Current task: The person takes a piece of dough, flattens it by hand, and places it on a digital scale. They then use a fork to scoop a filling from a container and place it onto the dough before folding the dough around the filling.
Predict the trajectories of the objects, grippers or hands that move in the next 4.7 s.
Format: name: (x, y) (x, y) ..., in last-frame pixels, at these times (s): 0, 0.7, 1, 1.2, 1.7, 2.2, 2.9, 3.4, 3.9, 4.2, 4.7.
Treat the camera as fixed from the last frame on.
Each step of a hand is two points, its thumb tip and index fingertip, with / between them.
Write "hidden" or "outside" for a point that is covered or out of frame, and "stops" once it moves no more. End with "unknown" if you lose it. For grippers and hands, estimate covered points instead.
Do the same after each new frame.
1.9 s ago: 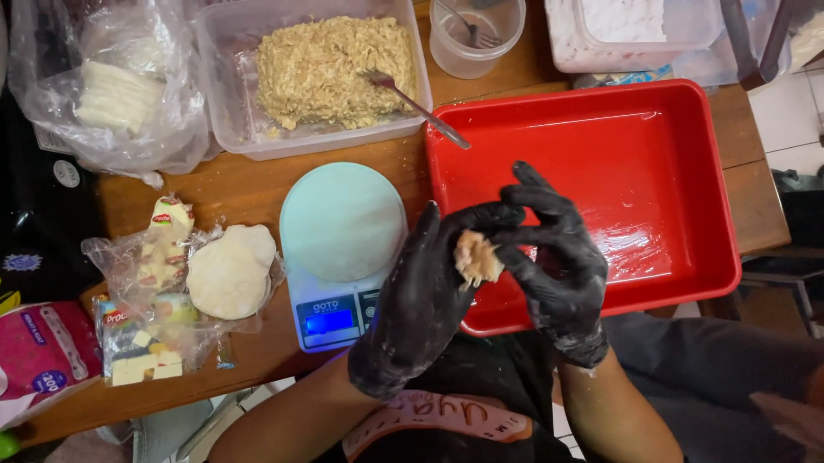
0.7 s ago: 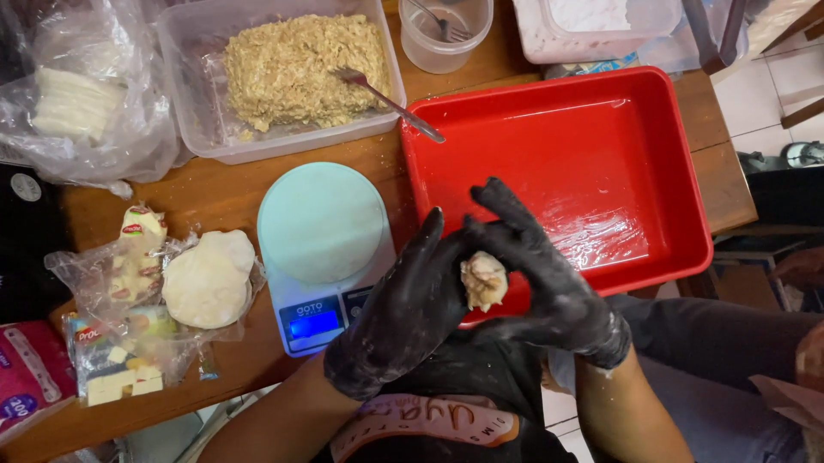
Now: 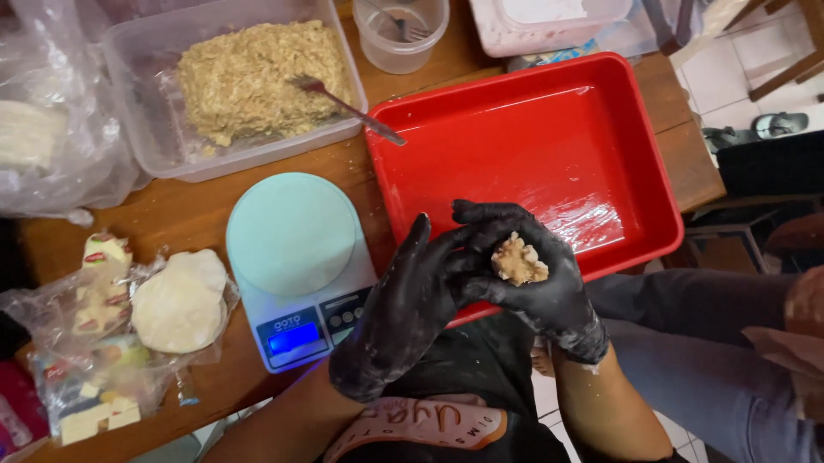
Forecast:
dumpling with filling: (518, 261) (573, 255) (550, 235) (507, 204) (365, 186) (304, 190) (327, 212) (329, 225) (329, 219) (361, 230) (356, 226)
metal fork: (348, 107) (348, 107) (348, 107) (348, 107) (348, 107) (329, 51) (358, 183) (369, 171) (375, 202) (393, 207) (449, 168)
left hand: (424, 225)/(491, 224) (572, 303)/(566, 225) (595, 259)/(583, 220) (551, 222)/(537, 201) (405, 183)/(373, 172) (343, 184)/(309, 162) (352, 199)/(331, 198) (357, 183)/(314, 163) (366, 196)/(340, 173) (389, 225)/(370, 207) (390, 227)/(362, 193)
right hand: (470, 287)/(475, 227) (530, 299)/(543, 217) (553, 296)/(568, 182) (573, 253)/(575, 155) (370, 81)/(364, 49) (376, 52)/(375, 59) (407, 174)/(420, 177) (471, 176)/(425, 146) (450, 186)/(403, 181) (479, 178)/(426, 179) (512, 173)/(472, 152)

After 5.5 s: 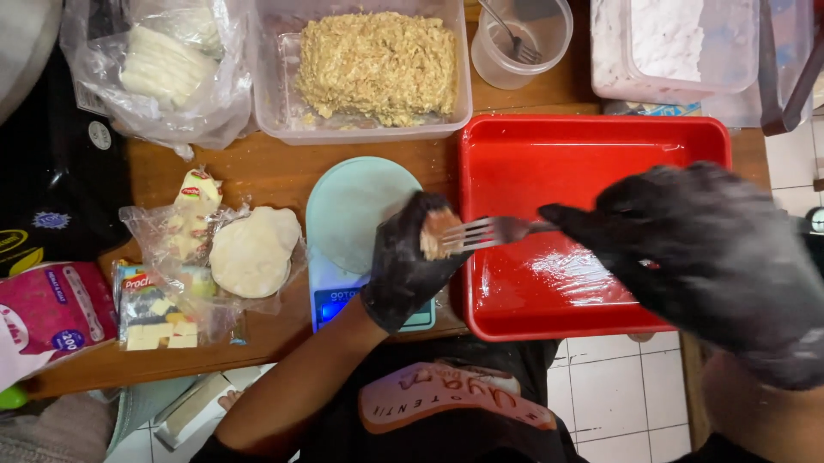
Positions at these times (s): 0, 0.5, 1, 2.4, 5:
dumpling with filling: (439, 233) (438, 238) (447, 242) (433, 252) (151, 360)
metal fork: (525, 228) (535, 227) (517, 241) (550, 202) hidden
left hand: (470, 234)/(449, 217) (470, 233)/(458, 215) (482, 240)/(456, 240) (476, 242)/(454, 225) (181, 333)/(135, 338)
right hand: (595, 241)/(549, 210) (591, 241)/(559, 215) (575, 234)/(534, 225) (596, 209)/(569, 185) unknown

